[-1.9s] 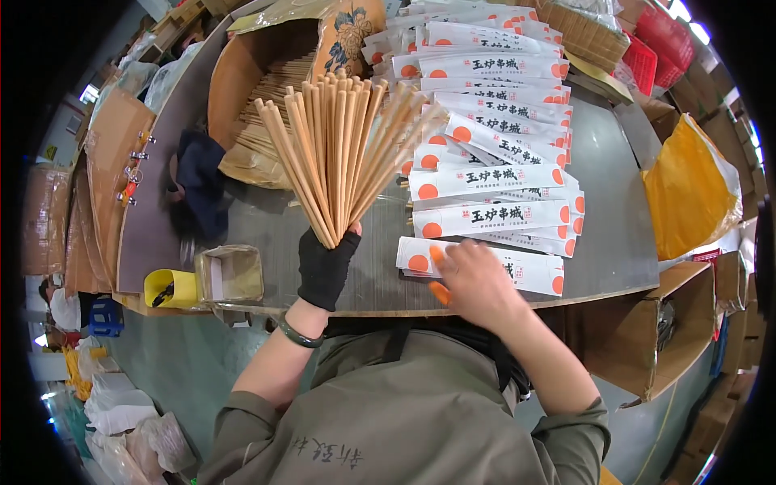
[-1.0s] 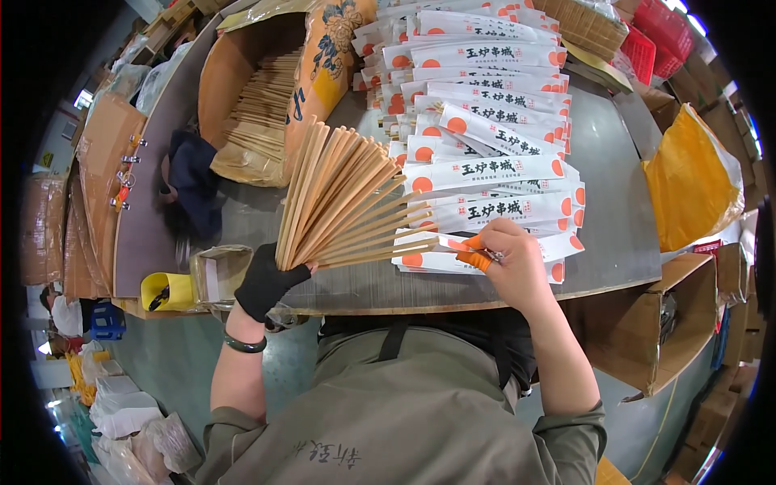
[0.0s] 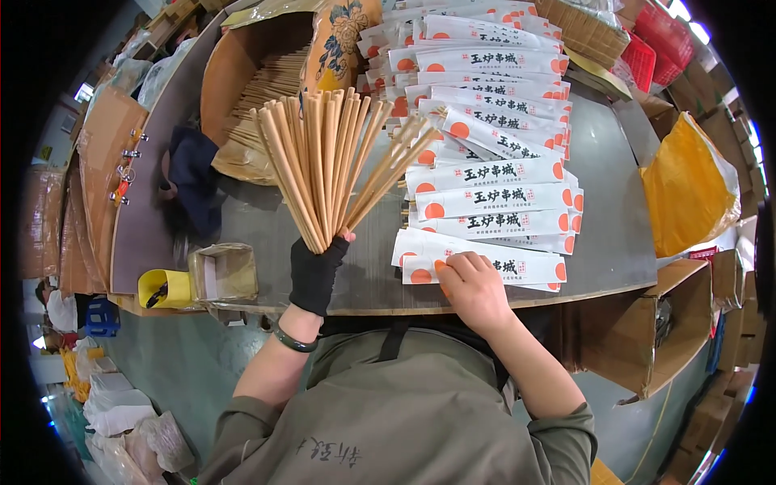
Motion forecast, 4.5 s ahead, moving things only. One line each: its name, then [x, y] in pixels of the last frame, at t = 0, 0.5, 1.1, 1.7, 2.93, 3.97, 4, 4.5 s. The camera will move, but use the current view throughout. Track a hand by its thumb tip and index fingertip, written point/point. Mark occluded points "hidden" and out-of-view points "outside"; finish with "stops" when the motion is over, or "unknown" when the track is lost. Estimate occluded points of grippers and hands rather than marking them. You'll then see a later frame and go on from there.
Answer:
bunch of wooden chopsticks: [327, 164] [327, 181] [325, 141] [314, 184] [325, 177] [359, 148] [362, 146] [320, 186]
white printed paper sleeve: [485, 268] [513, 249] [500, 187] [500, 187] [500, 187] hidden hidden hidden
white printed paper sleeve: hidden [475, 259] [475, 259] [509, 252] [500, 229] hidden hidden hidden
white printed paper sleeve: hidden hidden hidden [473, 260] [488, 270] [484, 194] stops
white printed paper sleeve: hidden hidden hidden hidden hidden [483, 263] [483, 263] [505, 241]
left hand: [345, 235]/[343, 227] [323, 250]/[315, 235] [346, 215]/[343, 211] [322, 251]/[317, 242] [331, 241]/[325, 237] [377, 216]/[367, 211] [378, 216]/[365, 211] [326, 251]/[320, 248]
right hand: [446, 281]/[441, 265] [470, 248]/[484, 248] [440, 262]/[436, 234] [464, 250]/[475, 249] [438, 274]/[443, 264] [445, 287]/[434, 259] [450, 286]/[440, 263] [452, 245]/[469, 245]

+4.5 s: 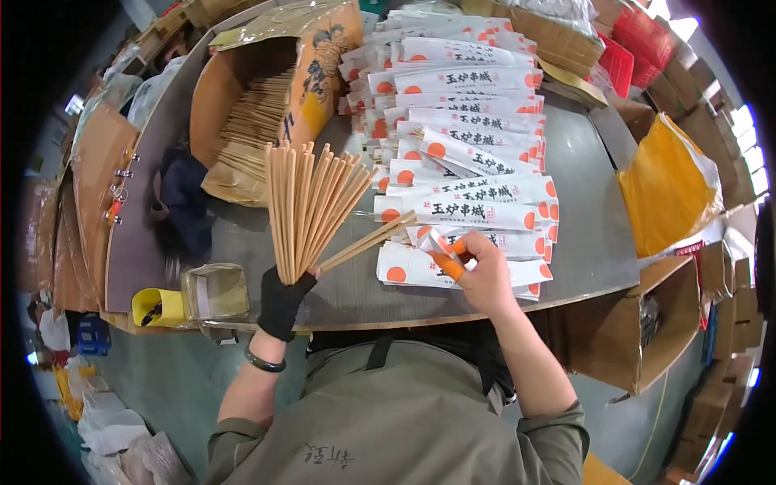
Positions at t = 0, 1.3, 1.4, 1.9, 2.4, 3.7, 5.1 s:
bunch of wooden chopsticks: [308, 210] [318, 207] [321, 214] [334, 169] [326, 183] [319, 158] [321, 173]
white printed paper sleeve: [485, 257] [466, 205] [466, 205] [466, 205] [466, 205] hidden hidden
white printed paper sleeve: [453, 269] [483, 260] [485, 256] [448, 254] [488, 184] stops
white printed paper sleeve: hidden [458, 276] [458, 276] [458, 276] [468, 282] [475, 225] [475, 248]
left hand: [316, 272]/[310, 269] [322, 267]/[314, 258] [320, 274]/[312, 263] [362, 255]/[366, 244] [332, 244]/[331, 247] [338, 233]/[343, 229] [334, 239]/[334, 237]
right hand: [435, 263]/[452, 263] [441, 262]/[454, 262] [444, 256]/[460, 258] [399, 278]/[389, 263] [434, 298]/[426, 282] [427, 256]/[428, 227] [428, 290]/[425, 267]

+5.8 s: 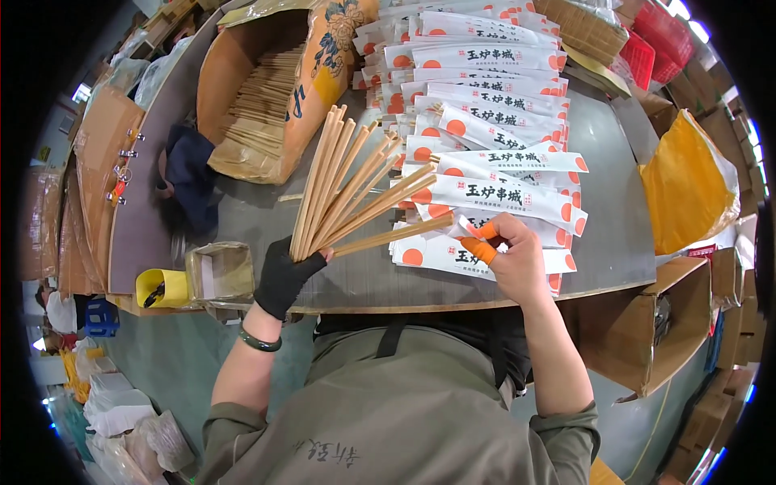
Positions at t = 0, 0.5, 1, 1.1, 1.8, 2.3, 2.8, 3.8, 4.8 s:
bunch of wooden chopsticks: [339, 192] [355, 142] [359, 173] [356, 175] [352, 192] [336, 197] [355, 142] [351, 167] [329, 176]
white printed paper sleeve: [509, 246] [486, 209] [506, 185] [506, 185] [506, 185] [506, 185] [506, 185] hidden hidden
white printed paper sleeve: [473, 257] [473, 257] [480, 258] [481, 259] [500, 249] [513, 253] [483, 202] [481, 160] [481, 160]
left hand: [328, 253]/[323, 243] [369, 225]/[375, 219] [362, 244]/[364, 245] [360, 247]/[360, 246] [348, 265]/[350, 266] [321, 268]/[314, 260] [367, 226]/[374, 228] [343, 250]/[339, 243] [334, 243]/[335, 241]
right hand: [467, 244]/[479, 241] [431, 231]/[424, 210] [441, 279]/[439, 264] [442, 279]/[438, 267] [459, 252]/[470, 253] [473, 260]/[486, 260] [437, 228]/[436, 201] [391, 224]/[383, 203] [452, 275]/[450, 261]

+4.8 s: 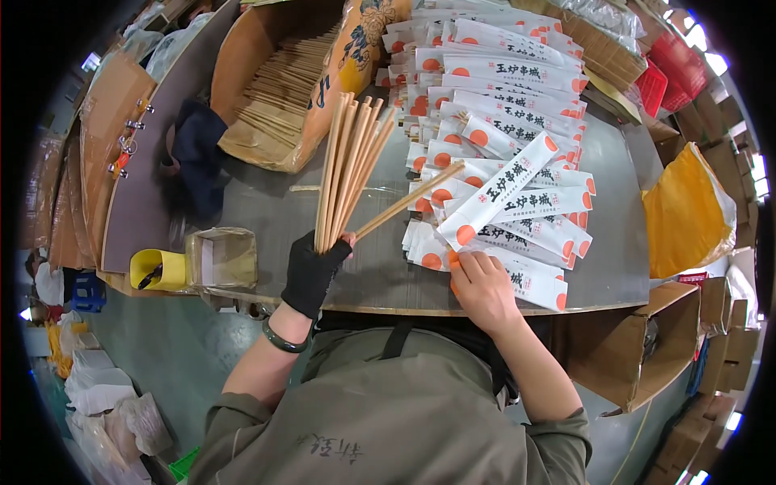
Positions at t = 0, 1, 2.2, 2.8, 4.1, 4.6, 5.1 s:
bunch of wooden chopsticks: [347, 172] [364, 180] [382, 185] [349, 203] [337, 177] [369, 214] [349, 161]
white printed paper sleeve: [489, 270] [509, 268] [488, 157] stops
white printed paper sleeve: hidden hidden [492, 269] [510, 265] [500, 196] stops
white printed paper sleeve: hidden hidden hidden [487, 273] [508, 266] [505, 255] [506, 202]
left hand: [346, 240]/[346, 238] [339, 248]/[338, 240] [366, 245]/[362, 239] [337, 271]/[337, 268] [329, 239]/[331, 243] [337, 254]/[337, 250] [343, 217]/[346, 220]
right hand: [458, 282]/[458, 268] [458, 272]/[462, 255] [452, 292]/[444, 259] [461, 262]/[474, 263] [460, 265]/[473, 265] [463, 258]/[470, 246] [450, 293]/[448, 272]

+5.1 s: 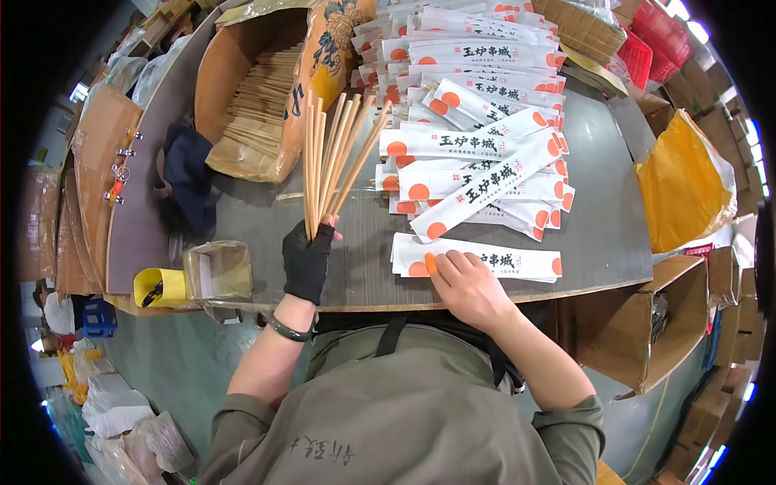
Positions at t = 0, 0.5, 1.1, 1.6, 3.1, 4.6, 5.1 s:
bunch of wooden chopsticks: [330, 164] [325, 197] [330, 162] [326, 166] [337, 165] [332, 183] [332, 219]
white printed paper sleeve: [478, 259] [509, 247] [491, 245] [469, 153] stops
white printed paper sleeve: hidden [474, 257] [474, 257] [480, 262] [485, 177] stops
white printed paper sleeve: hidden hidden hidden hidden hidden [480, 272] [502, 251]
left hand: [329, 219]/[333, 222] [319, 259]/[320, 256] [339, 241]/[350, 226] [326, 221]/[332, 224] [338, 223]/[343, 223] [327, 238]/[336, 234] [307, 269]/[311, 266]
right hand: [443, 285]/[439, 264] [460, 240]/[476, 242] [426, 263]/[427, 254] [442, 285]/[435, 266] [442, 274]/[433, 248] [437, 283]/[435, 268] [463, 252]/[472, 244]

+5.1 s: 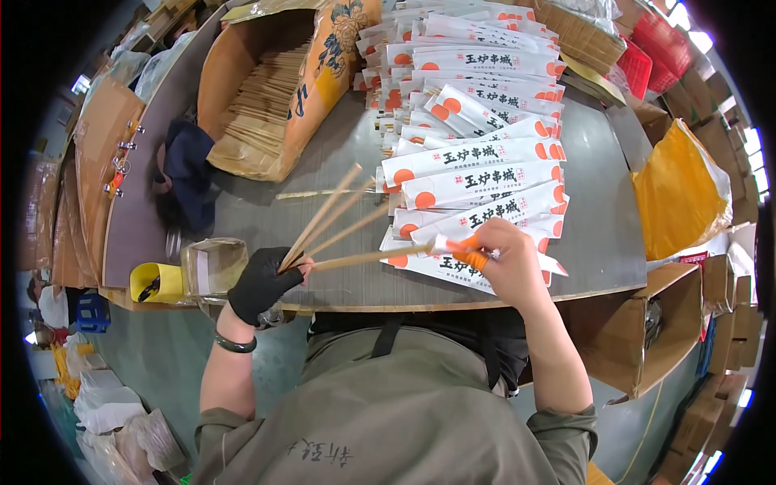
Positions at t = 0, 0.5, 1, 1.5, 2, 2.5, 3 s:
bunch of wooden chopsticks: [330, 221] [303, 175] [322, 178] [367, 228] [346, 228] [229, 125] hidden
white printed paper sleeve: [497, 255] [466, 192] [466, 192] [466, 192] [466, 192] hidden hidden
white printed paper sleeve: hidden [462, 264] [462, 275] [490, 264] [463, 258] [478, 181] [482, 158]
left hand: [304, 269]/[308, 266] [316, 223]/[327, 220] [319, 234]/[335, 227] [321, 266]/[327, 270] [313, 256]/[314, 249] [243, 150]/[245, 157] [285, 96]/[270, 108]
right hand: [459, 255]/[468, 247] [458, 267]/[468, 212] [432, 291]/[419, 268] [444, 265]/[459, 265] [432, 266]/[436, 256] [464, 220]/[456, 173] [475, 188]/[461, 159]

